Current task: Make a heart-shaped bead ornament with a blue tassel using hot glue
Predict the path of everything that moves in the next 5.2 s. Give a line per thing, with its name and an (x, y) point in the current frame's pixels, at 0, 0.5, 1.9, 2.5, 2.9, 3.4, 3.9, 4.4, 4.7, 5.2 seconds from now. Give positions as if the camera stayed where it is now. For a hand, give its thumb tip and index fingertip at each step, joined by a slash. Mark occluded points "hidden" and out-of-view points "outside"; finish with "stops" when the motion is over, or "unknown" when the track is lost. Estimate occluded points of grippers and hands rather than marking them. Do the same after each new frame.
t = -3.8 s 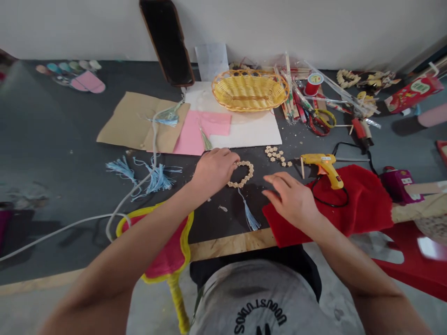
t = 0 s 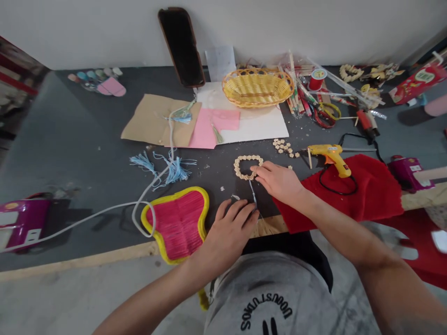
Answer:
heart-shaped bead ornament with blue tassel: (248, 171) (247, 172) (249, 170) (250, 170) (251, 170) (250, 170) (250, 170) (259, 168) stops
left hand: (246, 226)/(259, 214) (250, 234)/(258, 223) (261, 231)/(256, 206) (262, 228)/(265, 209) (258, 223)/(264, 214) (257, 231)/(267, 215) (258, 250)/(271, 240) (204, 201)/(220, 192) (165, 191)/(169, 191) (254, 154)/(254, 150)
right hand: (258, 176)/(252, 170) (256, 176)/(253, 174) (257, 175)/(255, 175) (257, 175)/(254, 175) (257, 175)/(253, 174) (257, 176)/(253, 174) (257, 175)/(254, 175) (280, 174)/(273, 166) (323, 180)/(321, 180) (343, 164)/(344, 162)

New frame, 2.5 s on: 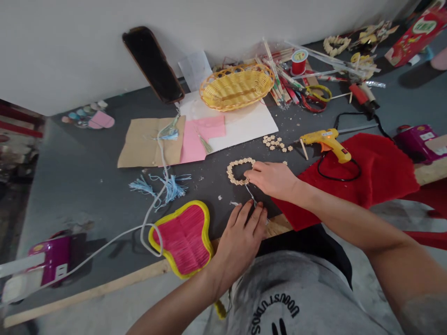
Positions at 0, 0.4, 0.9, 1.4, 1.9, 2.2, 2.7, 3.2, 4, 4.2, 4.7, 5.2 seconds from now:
small flower-shaped wooden bead: hidden hidden hidden hidden hidden hidden hidden (280, 139) (273, 166) (266, 172) (254, 172) (257, 137)
left hand: (265, 230)/(266, 211) (259, 227)/(264, 216) (260, 235)/(268, 217) (262, 255)/(274, 243) (195, 219)/(210, 207) (159, 215)/(163, 214) (240, 160)/(240, 155) (280, 143)/(278, 145) (272, 166)/(272, 165) (263, 175)/(262, 175) (252, 172)/(251, 174) (256, 138)/(254, 142)
right hand: (252, 177)/(249, 177) (252, 178)/(249, 177) (252, 178)/(248, 177) (252, 178)/(249, 177) (272, 174)/(264, 167) (319, 172)/(318, 172) (340, 149)/(340, 147) (340, 150)/(336, 150) (276, 168)/(273, 169) (268, 174)/(267, 175) (271, 173)/(265, 172) (305, 151)/(306, 156)

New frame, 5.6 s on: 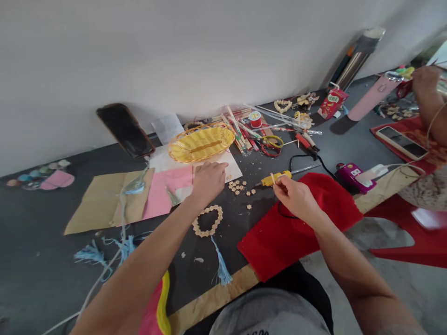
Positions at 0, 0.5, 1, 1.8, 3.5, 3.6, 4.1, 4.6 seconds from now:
short wooden stick: (272, 179) (261, 192) (248, 184) (226, 194) (112, 272) (140, 255) (189, 224) hidden
left hand: (223, 173)/(228, 169) (261, 192)/(261, 195) (241, 192)/(248, 193) (229, 190)/(229, 195) (112, 276)/(123, 280) (136, 263)/(143, 262) (187, 238)/(193, 225) (195, 236)/(198, 221)
right hand: (275, 187)/(275, 190) (261, 200)/(259, 204) (254, 190)/(249, 190) (233, 213)/(233, 207) unknown

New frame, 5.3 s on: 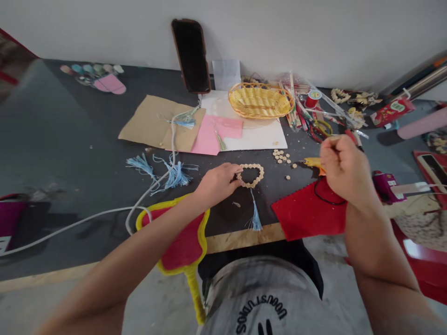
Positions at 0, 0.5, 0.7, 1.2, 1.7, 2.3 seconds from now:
short wooden stick: hidden (241, 177) (249, 185) hidden hidden hidden
left hand: (240, 181)/(241, 173) (251, 180)/(250, 174) (257, 188)/(255, 182) (305, 211)/(300, 217) (305, 199)/(299, 205) (293, 220)/(287, 230)
right hand: (324, 149)/(322, 153) (307, 183)/(304, 186) (304, 190)/(301, 190) (319, 187)/(315, 193) (394, 236)/(396, 257) (351, 186)/(345, 182)

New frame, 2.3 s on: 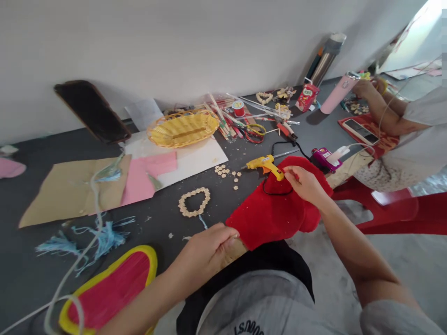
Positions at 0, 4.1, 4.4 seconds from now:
short wooden stick: hidden (157, 219) (165, 223)
red-handled cutting shears: (286, 131) (303, 122) (296, 136)
left hand: (233, 235)/(237, 246) (162, 213)/(163, 216) (171, 217)/(173, 218)
right hand: (289, 175)/(286, 172) (294, 123)/(295, 128) unknown

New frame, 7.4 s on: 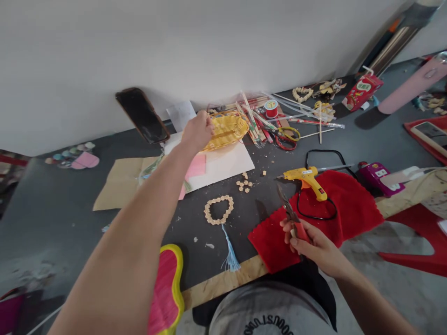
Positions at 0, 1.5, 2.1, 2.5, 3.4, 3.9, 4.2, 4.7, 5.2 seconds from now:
short wooden stick: hidden hidden hidden hidden hidden hidden hidden (201, 207) (208, 217)
red-handled cutting shears: (293, 217) (293, 217) (292, 216) (292, 217) (291, 215) (293, 217) (291, 218) (275, 220) (243, 220)
right hand: (289, 238)/(284, 232) (288, 235)/(284, 231) (288, 236)/(283, 231) (288, 235)/(283, 230) (288, 235)/(284, 231) (289, 236)/(285, 231) (287, 245)/(285, 236) (280, 243)/(265, 231) (263, 238)/(252, 239)

